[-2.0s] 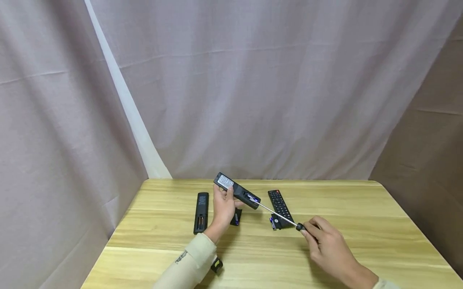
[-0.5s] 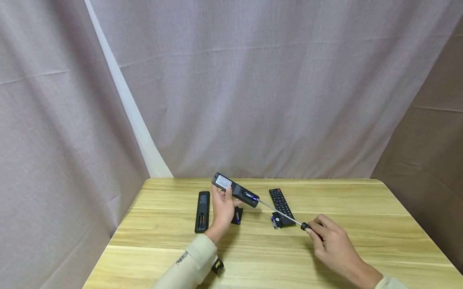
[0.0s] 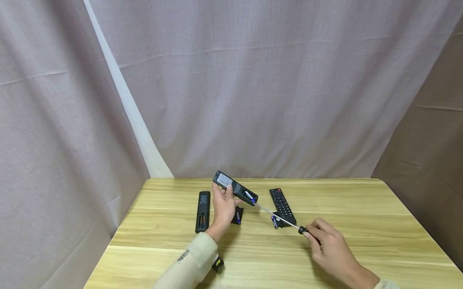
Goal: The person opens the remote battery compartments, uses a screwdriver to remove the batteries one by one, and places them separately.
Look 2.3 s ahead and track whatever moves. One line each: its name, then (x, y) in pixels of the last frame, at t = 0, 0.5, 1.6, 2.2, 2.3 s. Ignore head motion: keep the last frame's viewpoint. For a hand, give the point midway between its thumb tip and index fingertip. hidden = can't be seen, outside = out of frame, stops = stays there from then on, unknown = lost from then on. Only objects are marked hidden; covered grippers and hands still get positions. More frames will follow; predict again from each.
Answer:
slim black remote with white label: (236, 188) (241, 190) (243, 196) (246, 201) (249, 204)
blue and silver battery: (250, 197) (254, 201) (274, 258) hidden hidden
left hand: (236, 182) (242, 184) (246, 186) (249, 190) (252, 192)

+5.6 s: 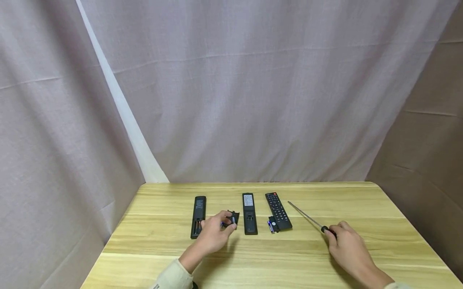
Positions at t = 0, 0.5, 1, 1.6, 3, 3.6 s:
screwdriver with black and yellow handle: (320, 227) (319, 229) (333, 225) stops
left hand: (242, 219) (242, 221) (233, 221) (233, 220) (280, 202) (284, 203)
right hand: (333, 230) (331, 236) (345, 231) (343, 230) (321, 223) (320, 221)

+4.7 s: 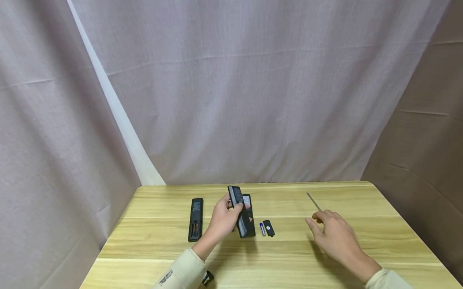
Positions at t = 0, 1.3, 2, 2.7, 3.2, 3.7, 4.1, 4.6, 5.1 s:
black remote with red power button: (240, 211) (250, 217) (254, 219) (256, 220) (256, 220) (249, 217) (246, 217) (242, 217) (240, 216)
plain black battery cover: hidden (256, 232) (260, 234) (261, 235) (261, 235) (260, 230) (261, 229) (263, 232) (285, 225)
left hand: (249, 197) (258, 205) (262, 207) (266, 211) (265, 212) (259, 208) (255, 208) (251, 208) (248, 208)
right hand: (315, 218) (264, 223) (266, 224) (267, 224) (267, 223) (266, 220) (265, 227) (272, 230) (294, 230)

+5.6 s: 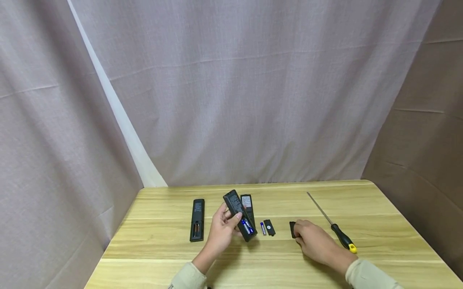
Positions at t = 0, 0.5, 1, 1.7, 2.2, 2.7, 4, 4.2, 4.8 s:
screwdriver with black and yellow handle: (332, 224) (332, 224) (332, 224) (332, 224) (332, 224) (329, 222) (300, 224) stops
black remote with red power button: (240, 215) (237, 215) (237, 214) (238, 212) (238, 211) (239, 202) (242, 188) stops
plain black battery cover: (294, 229) (302, 222) stops
blue and silver battery: (248, 225) (245, 224) (246, 223) (246, 221) (247, 220) (249, 211) (252, 195) stops
blue and silver battery: (245, 226) (243, 226) (244, 224) (244, 223) (245, 222) (247, 212) (249, 197) (250, 197) (253, 200)
left hand: (248, 207) (246, 206) (245, 205) (246, 203) (246, 203) (246, 194) (248, 183) stops
right hand: (303, 239) (311, 231) (313, 229) (334, 225) (343, 233) (340, 229) (315, 231) stops

